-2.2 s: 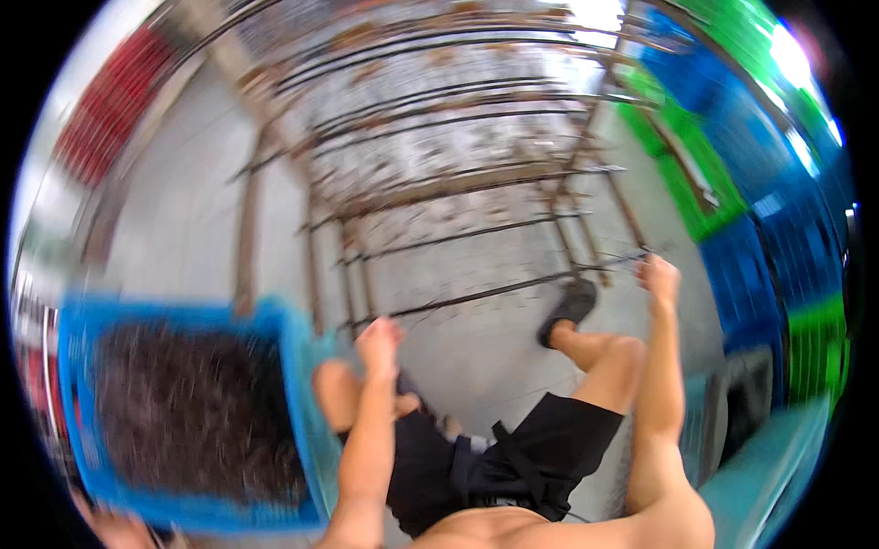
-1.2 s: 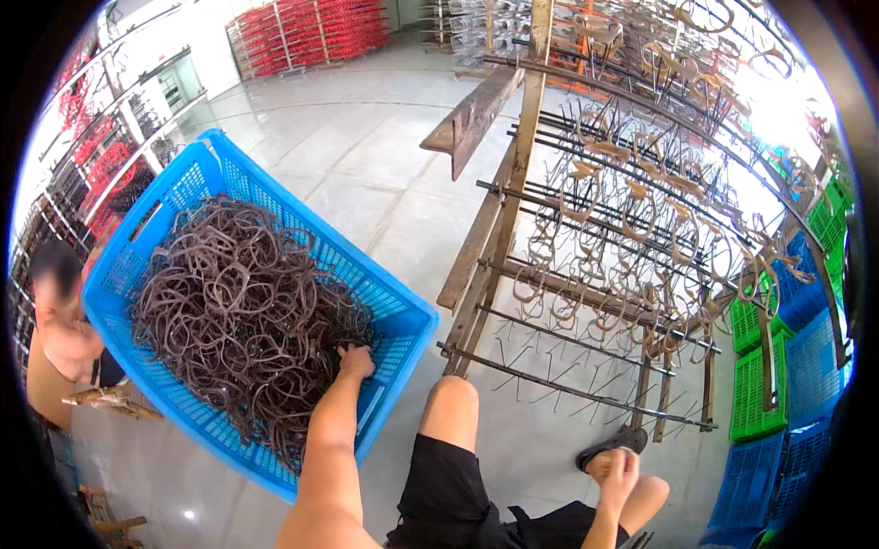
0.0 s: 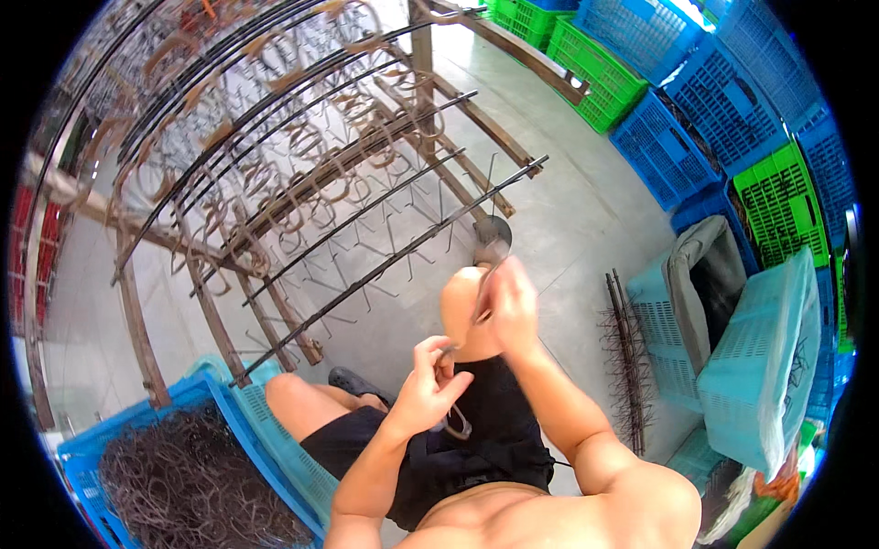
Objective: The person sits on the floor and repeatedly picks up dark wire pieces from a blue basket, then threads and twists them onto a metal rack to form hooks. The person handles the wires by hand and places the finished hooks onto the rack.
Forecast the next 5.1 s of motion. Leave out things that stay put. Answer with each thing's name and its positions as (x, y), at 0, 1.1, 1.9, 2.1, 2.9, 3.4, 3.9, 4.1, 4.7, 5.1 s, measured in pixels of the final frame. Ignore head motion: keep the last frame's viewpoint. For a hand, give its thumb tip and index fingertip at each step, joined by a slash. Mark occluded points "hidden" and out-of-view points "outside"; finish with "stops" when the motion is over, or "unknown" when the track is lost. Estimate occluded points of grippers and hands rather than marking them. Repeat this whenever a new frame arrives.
brown eyeglass frame: (485, 292) (482, 182) (479, 187) (481, 182) (481, 179) (489, 186) stops
brown eyeglass frame: (452, 405) (433, 400) (405, 344) (409, 331) (408, 348) (424, 289) (437, 207) (438, 204) (423, 222) (432, 219)
left hand: (467, 368)/(448, 343) (431, 404)/(414, 360) (421, 365)/(417, 348) (421, 344)/(415, 331) (419, 362)/(414, 346) (335, 356)/(328, 342) (267, 450)/(257, 453) (273, 455)/(264, 458) (269, 462)/(263, 464) (224, 438)/(206, 433)
right hand: (497, 272)/(488, 263) (503, 180)/(496, 182) (501, 177)/(494, 175) (499, 179)/(492, 181) (497, 175)/(492, 177) (431, 277)/(425, 281) (463, 198)/(458, 208) (462, 198)/(457, 205) (442, 210)/(436, 220) (446, 210)/(442, 217)

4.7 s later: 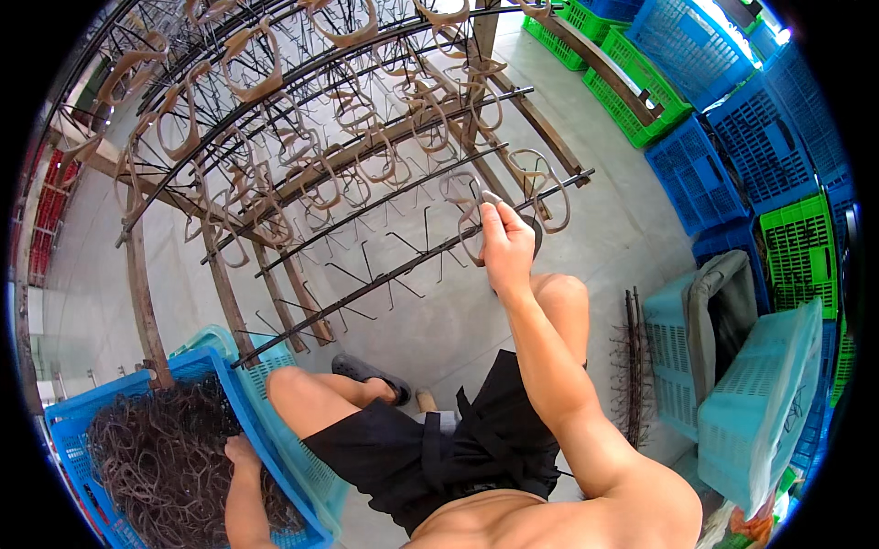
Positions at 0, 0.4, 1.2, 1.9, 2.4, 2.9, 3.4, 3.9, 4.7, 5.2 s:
brown eyeglass frame: (467, 217) (476, 214) (471, 210) (486, 213) stops
brown eyeglass frame: hidden hidden (170, 419) (377, 402) (429, 242) (431, 241) (426, 240) (415, 248) stops
brown eyeglass frame: hidden hidden hidden (354, 430) (285, 414) (298, 410) (306, 416) (323, 409) (400, 309) (372, 268)
left hand: (266, 446)/(258, 448) (221, 420)/(203, 413) (171, 432)/(160, 430) (384, 423)/(371, 408) (258, 419)/(260, 413) (278, 420)/(278, 415) (292, 432)/(283, 416) (314, 439)/(322, 427) (250, 392)/(257, 377) (273, 454)/(268, 459)
right hand: (488, 207)/(479, 216) (492, 207)/(486, 214) (490, 204)/(485, 210) (414, 370)/(411, 365) (454, 226)/(445, 239) (457, 228)/(450, 242) (450, 226)/(442, 246) (433, 236)/(432, 248) (394, 303)/(392, 306) (390, 256)/(384, 273)

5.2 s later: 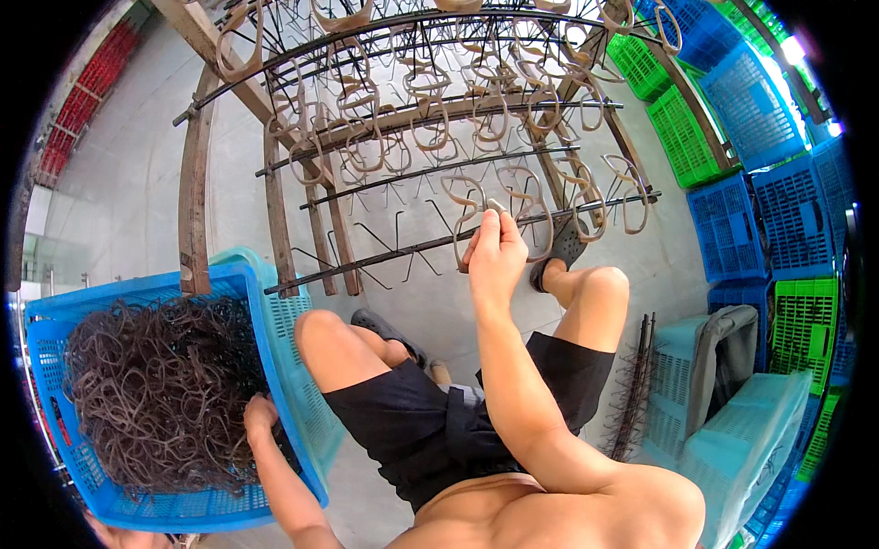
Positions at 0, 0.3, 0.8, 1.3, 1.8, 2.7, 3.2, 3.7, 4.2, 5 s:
brown eyeglass frame: (466, 220) (456, 224) (459, 221) (502, 218) (474, 222) stops
brown eyeglass frame: hidden hidden hidden (223, 372) (385, 358) (394, 238) (398, 234) (390, 238) (410, 236) (406, 229)
brown eyeglass frame: hidden hidden hidden (205, 417) (282, 377) (296, 380) (275, 383) (275, 365) (278, 374) (282, 280)
left hand: (274, 396)/(265, 400) (275, 414)/(266, 404) (239, 399)/(235, 382) (188, 397)/(174, 379) (385, 393)/(379, 370) (269, 383)/(263, 370) (265, 392)/(251, 367) (244, 393)/(253, 375) (247, 377)/(265, 366) (314, 303)/(321, 291)
right hand: (490, 213)/(479, 228) (476, 218)/(466, 228) (475, 219)/(475, 212) (476, 244)/(495, 230) (405, 352)/(403, 350) (417, 250)/(410, 243) (415, 245)/(405, 246) (393, 250)/(390, 238) (398, 264)/(416, 238) (354, 278)/(351, 278)

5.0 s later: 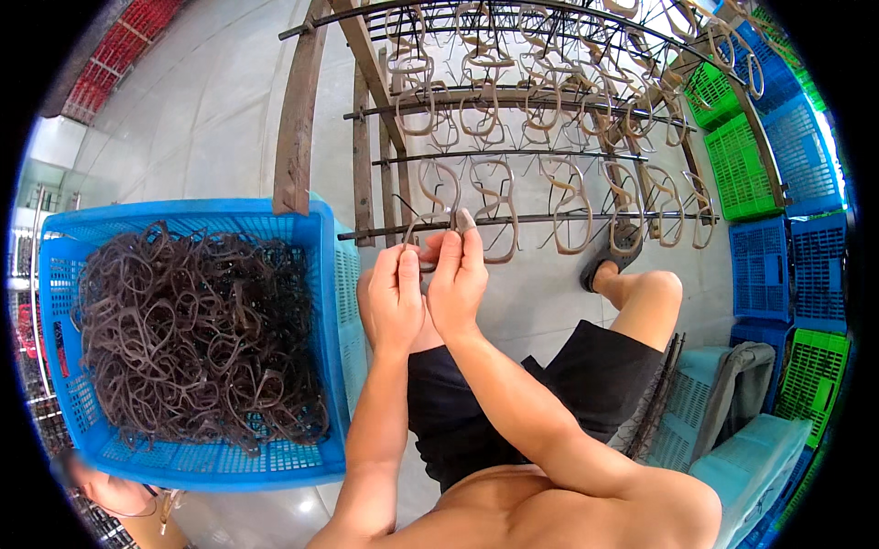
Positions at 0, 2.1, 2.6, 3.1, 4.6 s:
brown eyeglass frame: (433, 213) (441, 231) (433, 226) (426, 220) (426, 220)
right hand: (446, 239)/(441, 239) (448, 245)/(449, 237) (440, 323)/(447, 310) (282, 410)/(243, 385) (713, 223)/(709, 221)

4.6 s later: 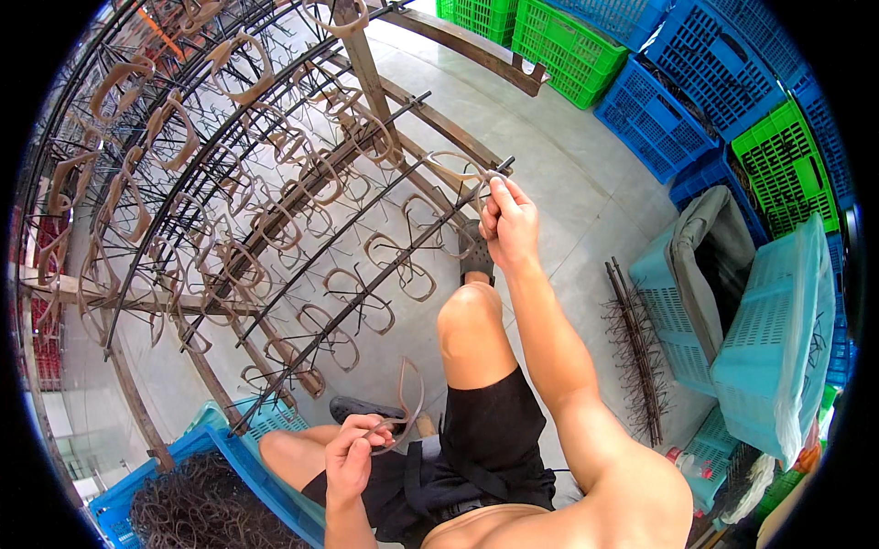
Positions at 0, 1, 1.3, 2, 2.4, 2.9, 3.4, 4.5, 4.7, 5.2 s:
brown eyeglass frame: (461, 178) (460, 181) (452, 191) (449, 192) (457, 190) stops
brown eyeglass frame: (398, 409) (398, 412) (405, 412) (414, 413) (402, 394) (431, 234) (406, 230) (407, 236) (403, 236) (407, 229)
left hand: (367, 449)/(383, 447) (368, 447)/(384, 447) (370, 442)/(389, 441) (367, 435)/(392, 439) (339, 427)/(374, 431) (257, 442)/(254, 430) (292, 504)/(281, 506) (254, 510)/(243, 505) (266, 503)/(259, 496) (245, 515)/(236, 510)
right hand: (496, 181)/(489, 184) (491, 181)/(489, 183) (480, 188)/(474, 183) (473, 190)/(469, 184) (488, 207)/(506, 187) (462, 249)/(454, 233) (437, 231)/(428, 225) (423, 239)/(419, 237) (419, 242)/(416, 240) (432, 236)/(441, 218)

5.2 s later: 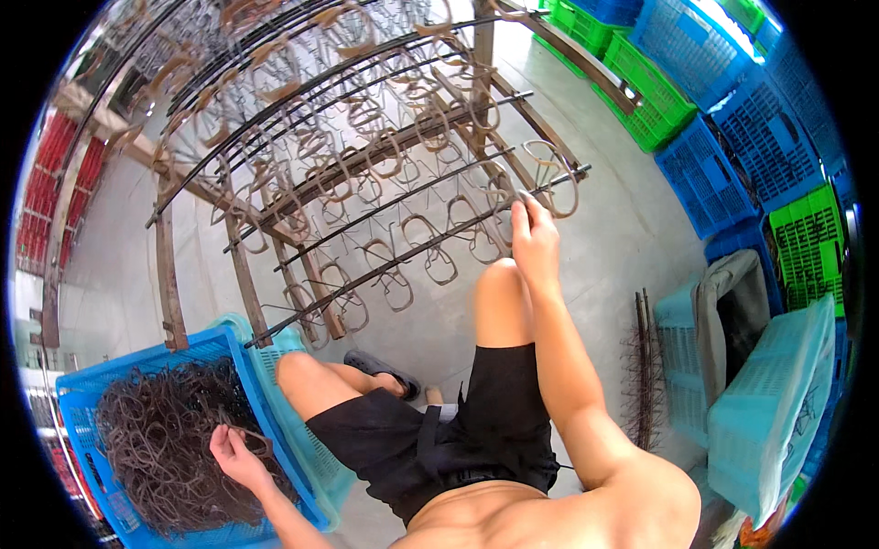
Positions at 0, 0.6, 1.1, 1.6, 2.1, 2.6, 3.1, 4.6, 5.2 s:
brown eyeglass frame: (233, 425) (385, 338) (455, 229) (443, 227) (434, 227) (432, 224) (431, 229) (436, 239) (436, 239)
bunch of brown eyeglass frames: hidden hidden hidden hidden (243, 452) (245, 453) (226, 450) (341, 398) (335, 388)
brown eyeglass frame: hidden hidden hidden hidden hidden hidden hidden (364, 416) (416, 314)
left hand: (228, 433)/(219, 427) (282, 411)/(271, 405) (294, 498)/(263, 464) (282, 482)/(267, 482) (233, 460)/(227, 451) (229, 451)/(232, 455) (215, 455)/(213, 458) (317, 385)/(341, 390) (329, 392)/(338, 393)
right hand: (517, 207)/(526, 196) (424, 302)/(428, 325) (480, 229)/(473, 237) (473, 231)/(463, 234) (458, 232)/(454, 228) (456, 234)/(459, 221) (455, 229)/(455, 220) (396, 415)/(392, 401) (414, 310)/(410, 317)

